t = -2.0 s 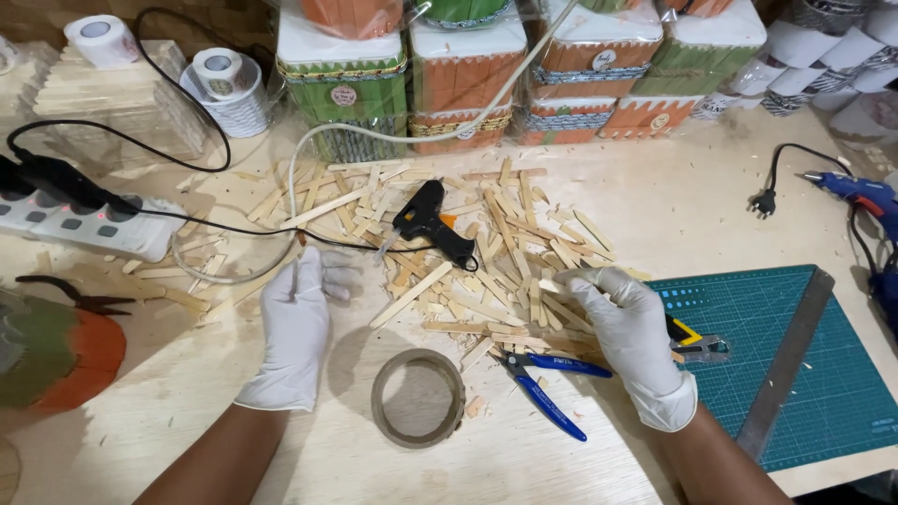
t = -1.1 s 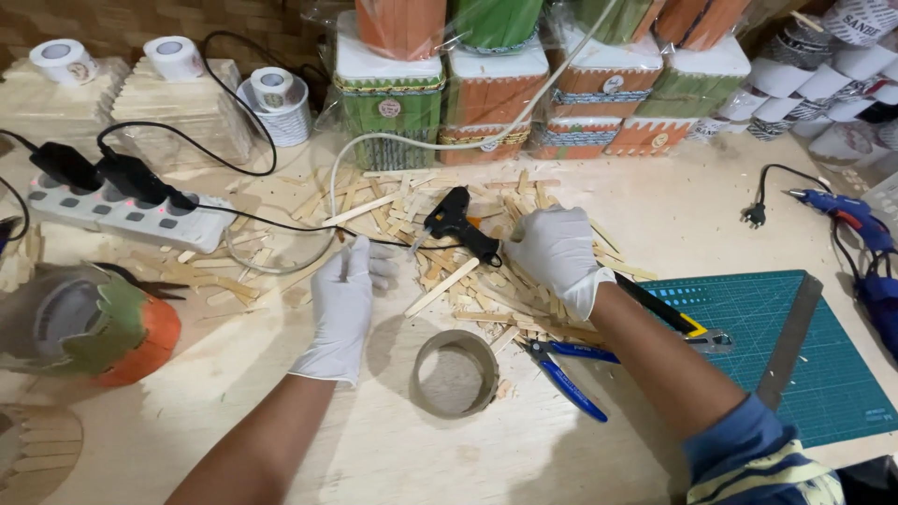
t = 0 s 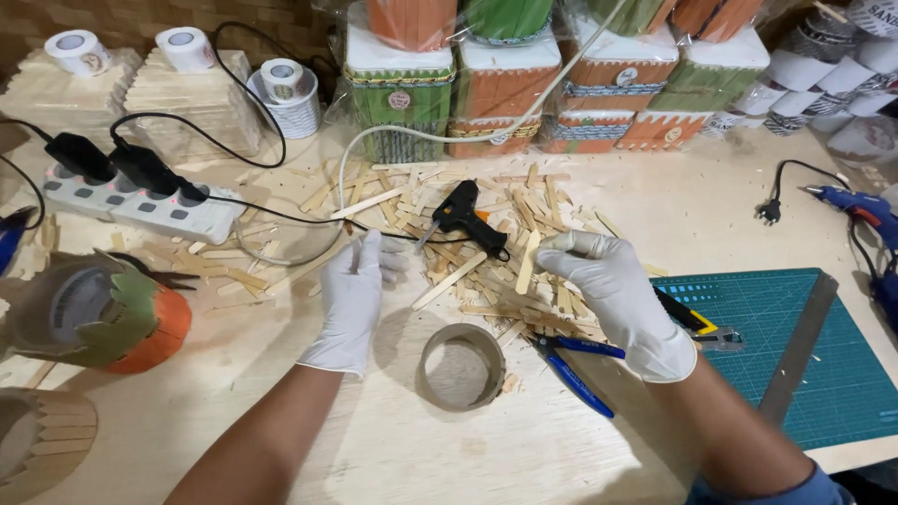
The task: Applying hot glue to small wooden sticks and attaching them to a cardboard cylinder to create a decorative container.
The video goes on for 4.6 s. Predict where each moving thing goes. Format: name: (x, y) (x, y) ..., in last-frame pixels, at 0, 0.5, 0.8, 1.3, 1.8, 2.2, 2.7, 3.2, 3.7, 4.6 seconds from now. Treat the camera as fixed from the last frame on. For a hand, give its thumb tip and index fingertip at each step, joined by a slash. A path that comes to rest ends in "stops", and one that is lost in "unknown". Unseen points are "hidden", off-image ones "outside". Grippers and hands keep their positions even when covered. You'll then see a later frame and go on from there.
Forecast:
blue-handled flush cutters: (567, 359) (567, 359) (567, 359) (567, 359) (567, 359) (566, 367) (579, 400) (565, 412) (566, 413) (568, 422)
short pointed wooden stick: (528, 262) (565, 331) (598, 403) (549, 390) (532, 379) (526, 377) (530, 386) (534, 402) (534, 404) (541, 416)
left hand: (376, 232)/(400, 246) (393, 236)/(404, 241) (526, 376)/(559, 356) (543, 413)/(557, 409) (534, 401)/(537, 404) (530, 395)/(538, 394) (531, 406)/(538, 386) (532, 422)/(548, 409) (527, 427)/(546, 417) (539, 434)/(557, 428)
right hand: (525, 255)/(529, 248) (565, 327)/(570, 324) (610, 394)/(624, 402) (601, 384)/(589, 354) (547, 395)/(598, 330) (558, 386)/(602, 361) (596, 425)/(559, 386) (587, 436)/(568, 387) (583, 435)/(548, 414) (580, 439)/(549, 426)

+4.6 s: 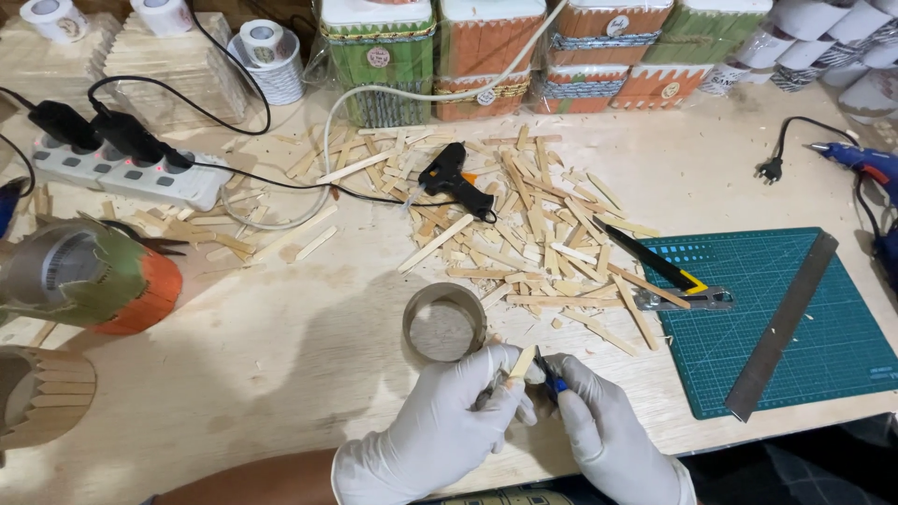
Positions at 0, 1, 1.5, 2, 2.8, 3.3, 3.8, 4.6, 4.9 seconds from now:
blue-handled flush cutters: (551, 377) (572, 371) (595, 335) (640, 315) (587, 351) (573, 354) (631, 352) (575, 355) (574, 362)
cardboard cylinder with glued sticks: (443, 324) (443, 324) (443, 324) (443, 324) (443, 324) (443, 324) (449, 327) (477, 338) (474, 336)
short pointed wooden stick: (519, 368) (521, 370) (535, 353) (552, 335) (528, 359) (514, 353) (578, 342) (492, 363) (485, 365)
left hand: (516, 385)/(535, 379) (518, 392)/(532, 373) (477, 354)/(546, 330) (496, 335)/(527, 327) (536, 380)/(526, 365) (522, 374)/(515, 357) (468, 380)/(437, 331) (486, 382)/(501, 342) (481, 381)/(492, 357)
right hand: (559, 390)/(532, 381) (566, 391)/(538, 360) (549, 356)/(543, 346) (587, 331)/(596, 322) (529, 369)/(543, 340) (528, 373)/(527, 346) (587, 361)/(590, 351) (525, 368)/(528, 355) (518, 373)/(525, 360)

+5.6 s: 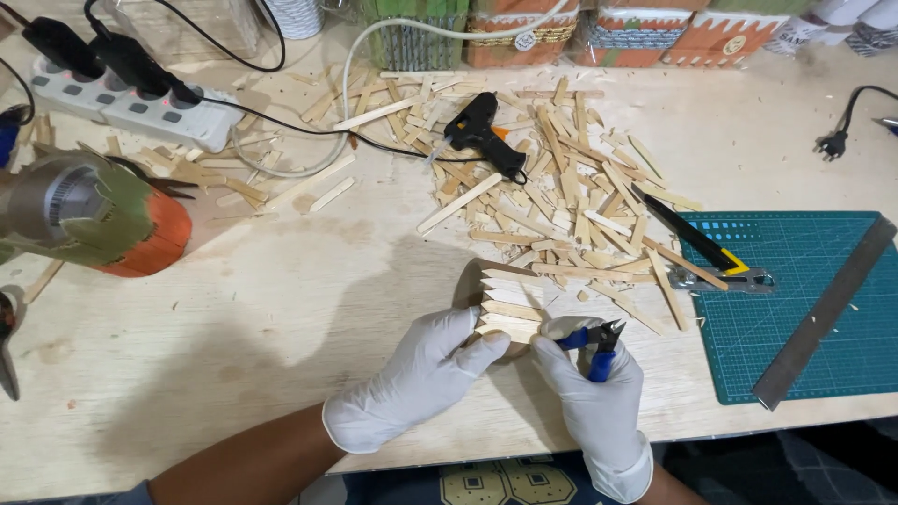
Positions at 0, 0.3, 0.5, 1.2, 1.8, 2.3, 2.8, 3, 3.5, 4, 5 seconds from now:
blue-handled flush cutters: (598, 345) (597, 347) (595, 347) (526, 352) (511, 341) (511, 338) (513, 339) (514, 338) (524, 348) (582, 329) (572, 209)
cardboard cylinder with glued sticks: (504, 304) (500, 304) (497, 301) (454, 274) (454, 279) (453, 279) (453, 282) (453, 282) (461, 285) (429, 259) (470, 307)
short pointed wooden stick: (505, 334) (505, 335) (502, 333) (465, 304) (467, 308) (466, 307) (466, 311) (466, 311) (473, 316) (455, 267) (517, 168)
left hand: (504, 337)/(517, 328) (501, 337)/(511, 332) (498, 335)/(511, 327) (455, 307)/(461, 273) (458, 310)/(459, 276) (456, 309)/(458, 273) (461, 312)/(461, 276) (461, 314)/(465, 285) (468, 318)/(472, 291) (447, 283)/(429, 281) (445, 150)/(472, 142)
right hand: (539, 343)/(550, 336) (537, 344)/(547, 339) (532, 346)/(544, 337) (542, 362)/(505, 363) (521, 355)/(509, 353) (517, 356)/(488, 350) (514, 356)/(508, 339) (513, 353)/(513, 352) (515, 351)/(520, 363) (582, 344)/(567, 348) (559, 210)/(566, 213)

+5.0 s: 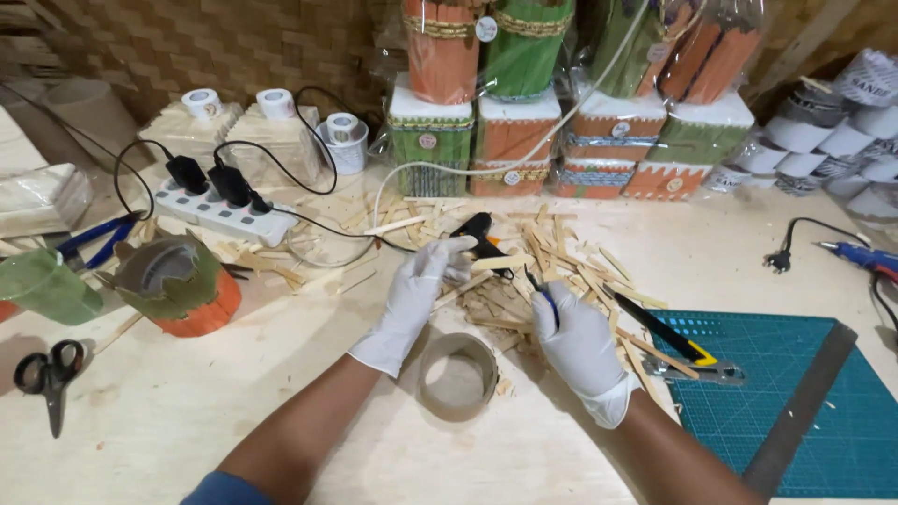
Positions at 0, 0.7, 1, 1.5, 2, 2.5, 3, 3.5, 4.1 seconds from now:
blue-handled flush cutters: (546, 299) (526, 321) (528, 324) (533, 330) (536, 334) (544, 335) (536, 330) stops
short pointed wooden stick: (497, 262) (472, 286) (480, 291) (484, 295) (494, 301) (496, 305) (491, 296) (497, 300) (496, 307)
left hand: (442, 246)/(463, 243) (480, 290)/(482, 285) (489, 297)/(494, 288) (490, 296)/(493, 290) (494, 303)/(499, 297) (496, 309)/(504, 302) (487, 300)/(496, 290) (492, 307)/(500, 298) (496, 315)/(504, 305)
right hand: (534, 299)/(542, 303) (505, 324)/(531, 320) (511, 327)/(528, 327) (519, 333)/(533, 330) (515, 331)/(526, 325) (525, 329)/(544, 348) (512, 333)/(529, 317) (519, 333)/(534, 313) (525, 334)/(526, 346)

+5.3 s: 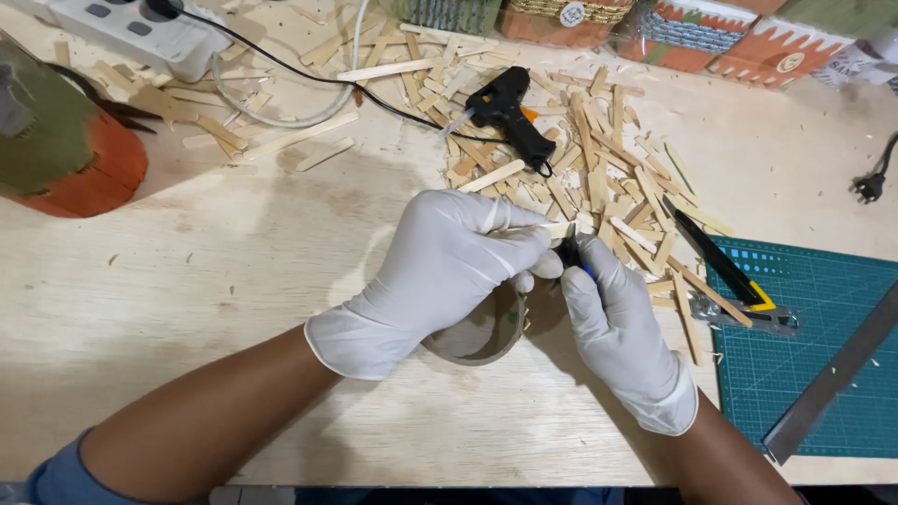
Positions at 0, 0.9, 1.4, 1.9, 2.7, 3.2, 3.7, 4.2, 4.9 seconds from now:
blue-handled flush cutters: (575, 261) (578, 263) (576, 263) (587, 269) (569, 265) (630, 240) (659, 253) (658, 261) (601, 285)
short pointed wooden stick: (544, 231) (543, 236) (545, 238) (547, 242) (543, 211) (574, 246) (577, 266) (567, 265) (558, 234)
left hand: (539, 246)/(555, 227) (544, 245)/(558, 233) (545, 248)/(561, 236) (548, 253)/(562, 240) (538, 223)/(550, 211) (518, 247)/(581, 225) (565, 270)/(581, 259) (569, 269)/(577, 266) (546, 245)/(564, 225)
right hand: (571, 269)/(556, 260) (579, 268)/(568, 263) (579, 270)/(559, 287) (568, 264)/(563, 297) (547, 272)/(542, 240) (608, 240)/(585, 236) (615, 266)/(594, 272) (610, 262)/(598, 271) (592, 299)/(591, 283)

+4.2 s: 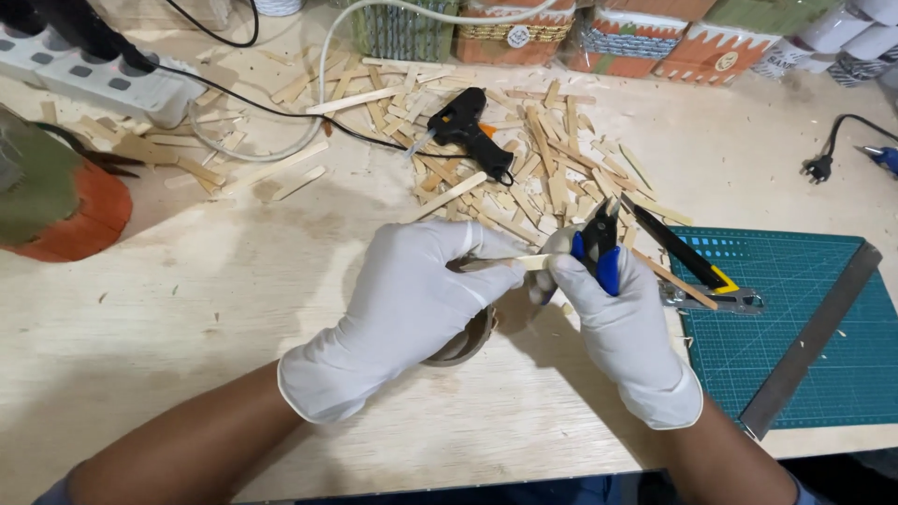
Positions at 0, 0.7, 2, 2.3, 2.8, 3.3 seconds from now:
blue-handled flush cutters: (598, 252) (551, 280) stops
short pointed wooden stick: (516, 264) (499, 236) (496, 254) stops
left hand: (514, 267)/(524, 263) (488, 246)/(505, 227) (495, 266)/(518, 268) (494, 260)/(514, 235) (494, 266)/(517, 246) (495, 268)/(521, 253)
right hand: (555, 257)/(548, 267) (543, 293)/(543, 279) (541, 297)/(543, 322) (543, 296)/(539, 309) (541, 291)/(547, 302) (535, 286)/(538, 307)

